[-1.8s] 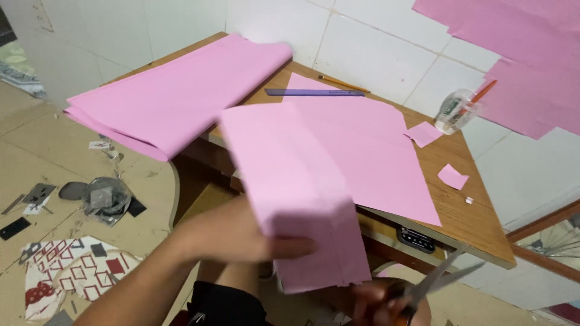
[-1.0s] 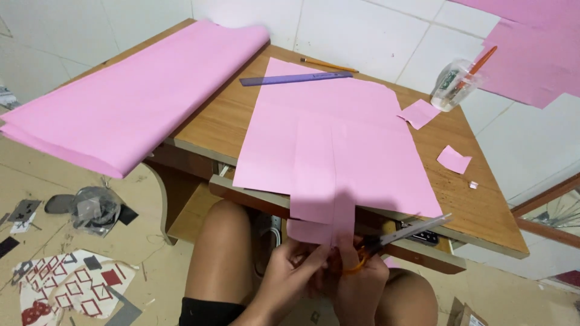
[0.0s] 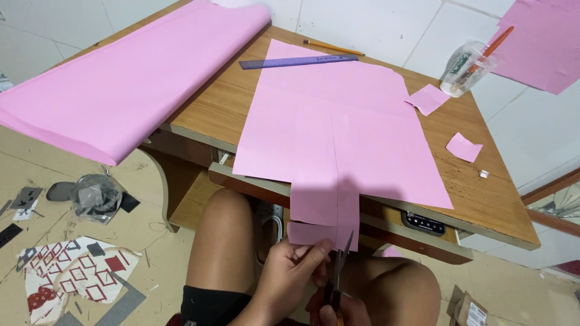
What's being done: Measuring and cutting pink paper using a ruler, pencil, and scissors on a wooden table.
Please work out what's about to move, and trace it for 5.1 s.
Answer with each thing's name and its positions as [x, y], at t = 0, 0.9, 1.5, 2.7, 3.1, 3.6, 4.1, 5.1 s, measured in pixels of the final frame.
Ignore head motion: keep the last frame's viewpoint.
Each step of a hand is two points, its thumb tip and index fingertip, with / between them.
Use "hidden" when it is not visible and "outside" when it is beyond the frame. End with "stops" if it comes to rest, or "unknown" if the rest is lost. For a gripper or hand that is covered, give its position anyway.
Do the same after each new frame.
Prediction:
left hand: [327, 242]/[324, 268] [327, 249]/[309, 279] [325, 248]/[320, 271] [325, 248]/[327, 264] [325, 248]/[330, 261] [324, 248]/[313, 273] [327, 248]/[304, 274] [322, 222]/[325, 241]
right hand: [322, 304]/[309, 318] [316, 299]/[310, 321] [314, 300]/[314, 319] [314, 303]/[313, 316] [315, 298]/[314, 317] stops

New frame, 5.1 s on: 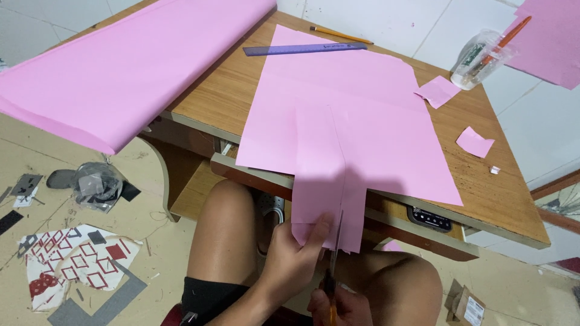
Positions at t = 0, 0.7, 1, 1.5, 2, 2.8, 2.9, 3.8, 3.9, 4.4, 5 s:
long pink paper strip: [330, 177] [336, 181] [334, 181] [333, 181] [335, 182] [337, 187] stops
left hand: [328, 217]/[330, 236] [330, 226]/[320, 251] [329, 227]/[317, 256] [328, 227]/[316, 254] [330, 230]/[321, 254] [333, 236]/[318, 267] [332, 237]/[320, 266] [331, 237]/[320, 265] [332, 241]/[318, 272] stops
right hand: [313, 292]/[312, 313] [316, 294]/[313, 316] [319, 298]/[316, 317] [314, 291]/[314, 314] [317, 292]/[314, 313] [318, 292]/[310, 307] [320, 295]/[314, 314] [313, 296]/[313, 309] [318, 294]/[318, 318] [320, 296]/[316, 310] [326, 299]/[325, 320]

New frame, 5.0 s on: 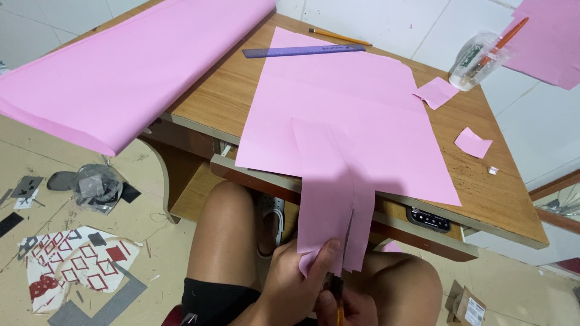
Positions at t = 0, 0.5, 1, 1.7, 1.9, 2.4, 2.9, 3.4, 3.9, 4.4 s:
left hand: [332, 244]/[318, 275] [331, 244]/[318, 271] [333, 247]/[320, 274] [336, 250]/[326, 277] [334, 251]/[327, 276] [337, 250]/[327, 278] [337, 260]/[320, 279] stops
right hand: [326, 299]/[325, 320] [322, 293]/[318, 314] [324, 295]/[324, 312] [326, 288]/[319, 307] [324, 290]/[323, 315] [323, 290]/[320, 312] [326, 286]/[323, 307] [328, 288]/[323, 304] [325, 286]/[325, 310] [324, 286]/[320, 303]

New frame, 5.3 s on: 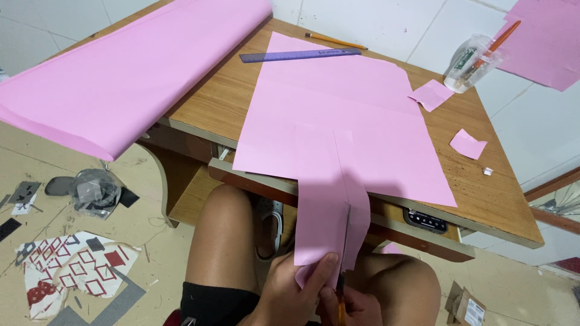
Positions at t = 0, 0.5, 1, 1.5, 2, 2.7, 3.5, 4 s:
orange-handled scissors: [341, 274] [341, 274] [340, 273] [341, 270] [345, 275] [378, 240] [387, 231] [399, 229]
long pink paper strip: [332, 199] [331, 199] [335, 200] [340, 200] [344, 203] [342, 191] [348, 188] [363, 188]
small pink paper offcut: hidden hidden hidden hidden hidden hidden [316, 261] [242, 108]
left hand: [330, 259]/[319, 282] [330, 260]/[314, 283] [328, 253]/[320, 289] [327, 265]/[327, 275] [326, 259]/[319, 284] [333, 262]/[332, 282] [340, 262]/[338, 271] [260, 121]/[254, 88]
right hand: [321, 288]/[322, 311] [321, 288]/[323, 314] [320, 285]/[319, 309] [323, 283]/[321, 311] [351, 300]/[347, 309] [349, 235]/[352, 235] [345, 231]/[349, 227] [356, 230]/[358, 225]

